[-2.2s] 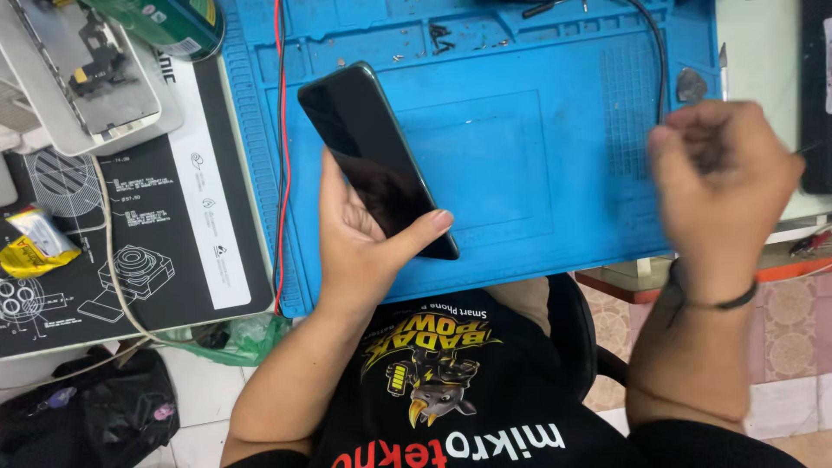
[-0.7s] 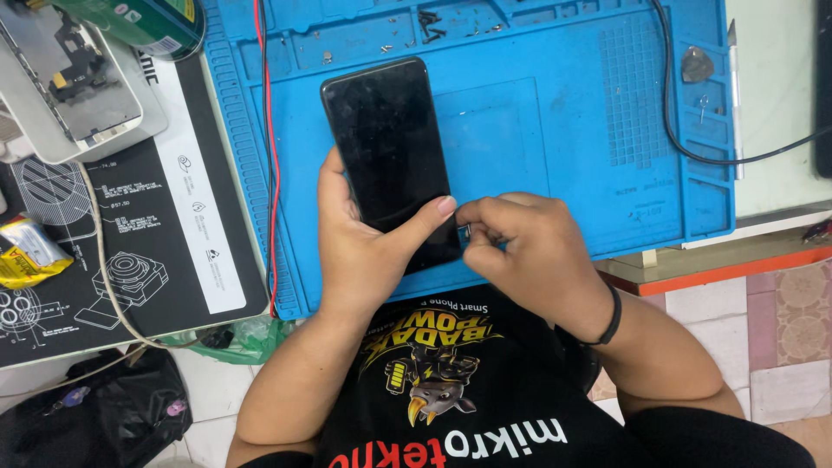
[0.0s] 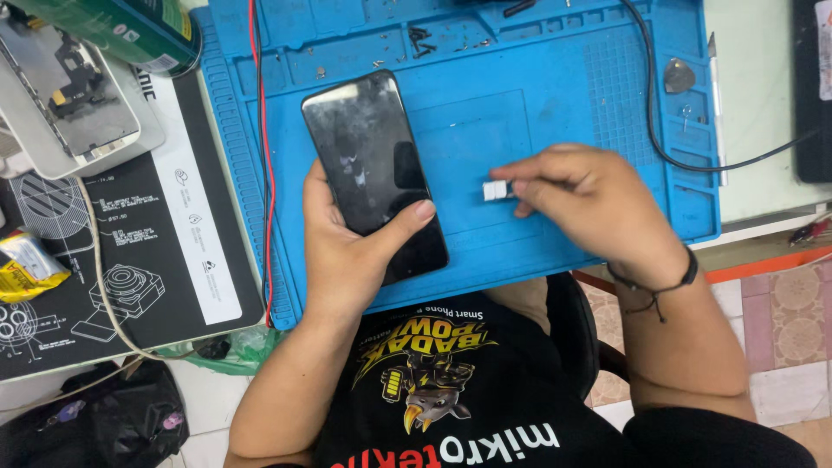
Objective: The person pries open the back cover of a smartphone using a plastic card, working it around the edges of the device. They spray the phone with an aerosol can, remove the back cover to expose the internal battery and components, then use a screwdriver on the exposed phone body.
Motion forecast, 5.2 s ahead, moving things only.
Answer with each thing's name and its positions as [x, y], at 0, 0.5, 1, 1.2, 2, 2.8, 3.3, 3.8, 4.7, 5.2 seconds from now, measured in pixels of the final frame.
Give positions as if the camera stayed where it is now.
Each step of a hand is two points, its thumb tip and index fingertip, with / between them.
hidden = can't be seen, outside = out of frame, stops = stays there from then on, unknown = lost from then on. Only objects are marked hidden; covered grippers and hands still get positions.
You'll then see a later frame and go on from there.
green smartphone: [376, 177] [371, 188] [360, 187] [357, 187] [366, 209] [389, 237] [398, 252] [395, 246] [409, 225] [417, 183]
SIM card tray: [501, 190] [547, 54] stops
left hand: [429, 208]/[359, 136] [425, 230]/[347, 147] [416, 234]/[336, 148] [415, 235]/[335, 147] [334, 234]/[410, 201] [377, 264]/[432, 207] [397, 286]/[437, 215] [406, 256]/[435, 209] [430, 238]/[412, 184] [407, 170]/[390, 107]
right hand: [522, 189]/[501, 177] [564, 47]/[586, 40] [493, 242]/[473, 220] [452, 269]/[439, 246] [422, 230]/[417, 186] [468, 215]/[453, 163] [490, 221]/[477, 190] [475, 214]/[468, 175] [489, 192]/[486, 173] [484, 178]/[503, 155]

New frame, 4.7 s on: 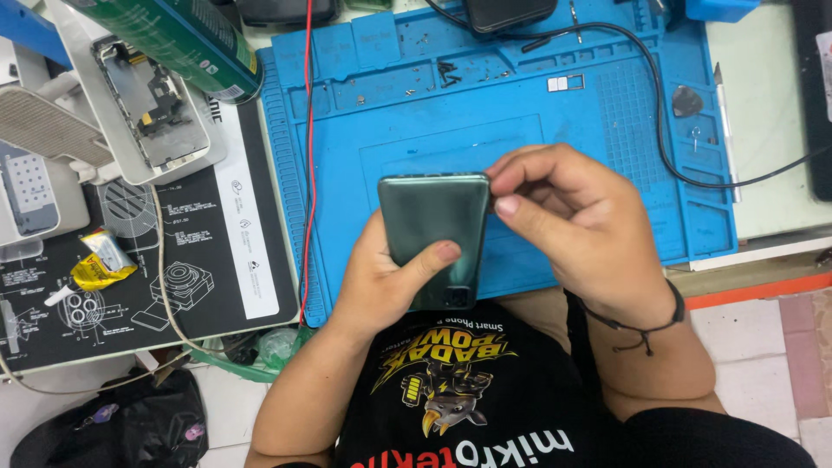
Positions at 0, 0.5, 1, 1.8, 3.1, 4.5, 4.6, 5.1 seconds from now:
green smartphone: [435, 238] [444, 199] [437, 199] [425, 216] [434, 212] [468, 206] [470, 210] [468, 196]
printed plastic pry card: hidden outside outside outside outside [592, 171] [586, 162] [580, 107]
left hand: [454, 251]/[440, 202] [436, 188]/[423, 133] [452, 226]/[469, 200] [457, 243]/[486, 216] [454, 235]/[476, 214] [466, 218]/[500, 173] [465, 221]/[499, 176] [459, 212]/[487, 154]
right hand: [510, 209]/[507, 192] [505, 195]/[522, 175] [493, 231]/[500, 204] [503, 239]/[499, 225] outside [506, 192]/[509, 178] [509, 196]/[513, 182] [520, 167]/[511, 157]

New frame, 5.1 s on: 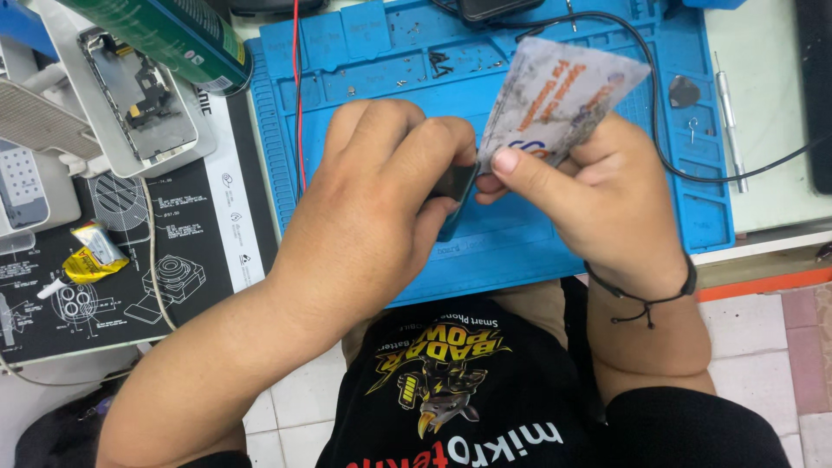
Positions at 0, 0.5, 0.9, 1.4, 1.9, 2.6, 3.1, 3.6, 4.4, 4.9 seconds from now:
green smartphone: [452, 189] [452, 179] [450, 162] [453, 165] [450, 177] [450, 190] [444, 192] [460, 169] [458, 206] [419, 245]
printed plastic pry card: [559, 101] [562, 128] [560, 96] [563, 108] [582, 108] [572, 167] [552, 203] [596, 120] [531, 84] [411, 114]
left hand: [445, 206]/[468, 147] [443, 197]/[471, 139] [448, 181]/[470, 111] [442, 181]/[469, 116] [438, 195]/[461, 139] [455, 213]/[431, 144] [485, 215]/[402, 143] [496, 211]/[397, 111] [494, 253]/[408, 153] [446, 261]/[399, 180]
right hand: [504, 160]/[496, 151] [490, 152]/[496, 148] [495, 131]/[494, 127] [490, 136]/[493, 134] [516, 146]/[500, 141] [498, 167]/[513, 150] [500, 185]/[517, 159] [545, 163]/[549, 152] [505, 148]/[508, 138] unknown

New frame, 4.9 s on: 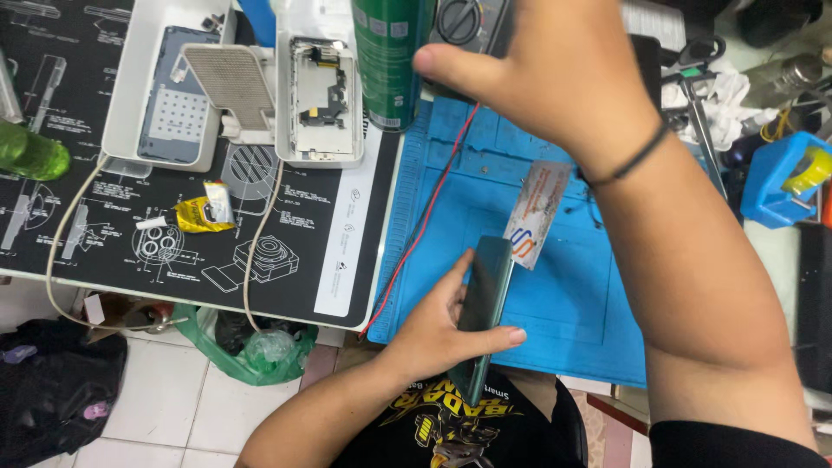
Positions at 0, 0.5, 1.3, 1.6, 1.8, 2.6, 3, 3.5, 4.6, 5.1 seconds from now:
green smartphone: [482, 312] [488, 311] [507, 306] [512, 307] [513, 307] [514, 308] [515, 307] [530, 313] [549, 296] [563, 303]
printed plastic pry card: [537, 213] [541, 212] [576, 217] [576, 217] [577, 218] [581, 219] [585, 222] [600, 218] [621, 207] [618, 233]
green aerosol can: [390, 52] [434, 60] [730, 300] [697, 289] [692, 287] [686, 286] [715, 302] [763, 296] [773, 319] [773, 319]
left hand: [513, 336]/[476, 250] [519, 336]/[470, 250] [551, 332]/[472, 249] [554, 333]/[471, 249] [554, 333]/[471, 248] [556, 336]/[472, 249] [551, 336]/[478, 249] [577, 342]/[510, 261] [596, 311]/[529, 240] [609, 342]/[543, 254]

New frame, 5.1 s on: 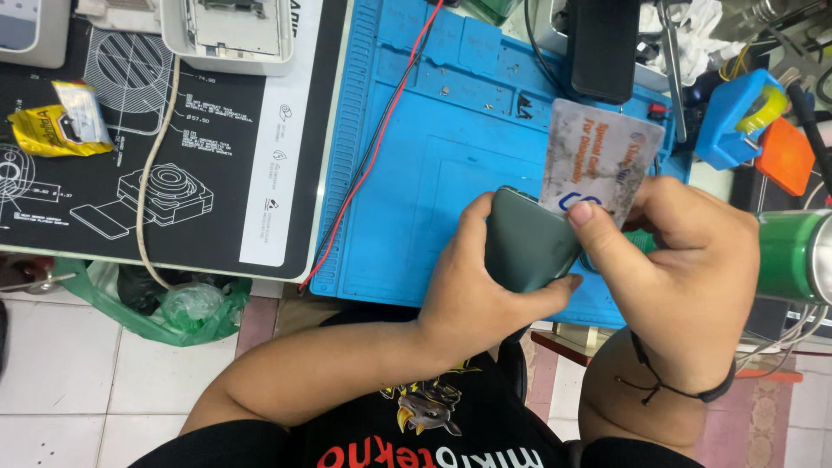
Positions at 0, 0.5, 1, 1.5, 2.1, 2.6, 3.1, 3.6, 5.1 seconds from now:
green smartphone: [529, 244] [534, 236] [515, 229] [496, 240] [501, 263] [481, 257] [483, 250] [511, 222] [455, 256]
printed plastic pry card: [599, 165] [639, 165] [689, 190] [634, 216] [609, 176] [573, 277] [566, 295] [589, 259] [468, 355]
left hand: [574, 283]/[510, 191] [571, 279]/[515, 174] [523, 264]/[560, 180] [505, 267]/[554, 200] [486, 296]/[540, 196] [458, 274]/[472, 256] [471, 269]/[505, 224] [519, 254]/[534, 182] [456, 279]/[439, 271]
right hand: [576, 206]/[613, 218] [600, 205]/[622, 203] [621, 216]/[648, 201] [592, 237]/[617, 221] [655, 255]/[590, 169] [526, 276]/[557, 260] [511, 272]/[546, 255] [538, 243]/[564, 231] [450, 326]/[484, 292]

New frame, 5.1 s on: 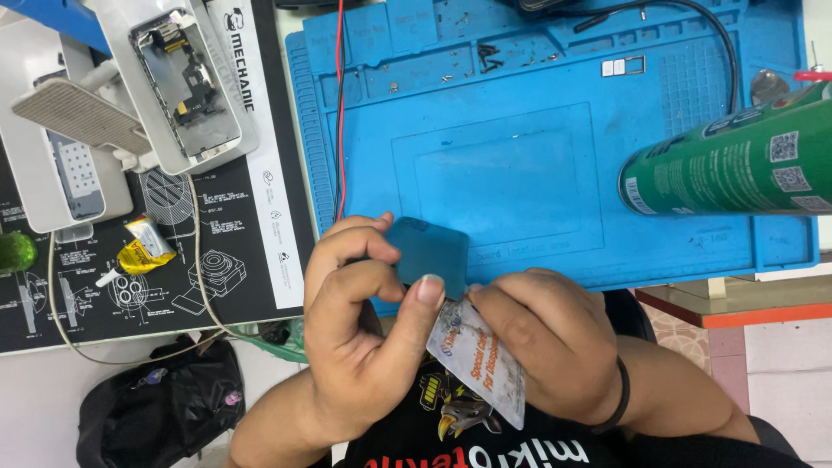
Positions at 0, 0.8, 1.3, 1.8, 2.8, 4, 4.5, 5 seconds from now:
green smartphone: [422, 264] [413, 268] [408, 282] stops
printed plastic pry card: [478, 360] [460, 360] [454, 377] [463, 380] [464, 374] [438, 359] [442, 362] [468, 376]
green aerosol can: [741, 165] [741, 165] [738, 149] [674, 306] [665, 288] hidden outside outside
left hand: [436, 285]/[401, 288] [437, 383]/[376, 298] [414, 452]/[368, 330] [441, 444]/[388, 329] [442, 426]/[382, 321] [404, 392]/[349, 301] [411, 398]/[359, 305] [445, 424]/[379, 316]
right hand: [462, 329]/[477, 289] [456, 330]/[473, 271] [644, 207]/[752, 115] [631, 343]/[649, 292] [616, 314]/[649, 256] unknown

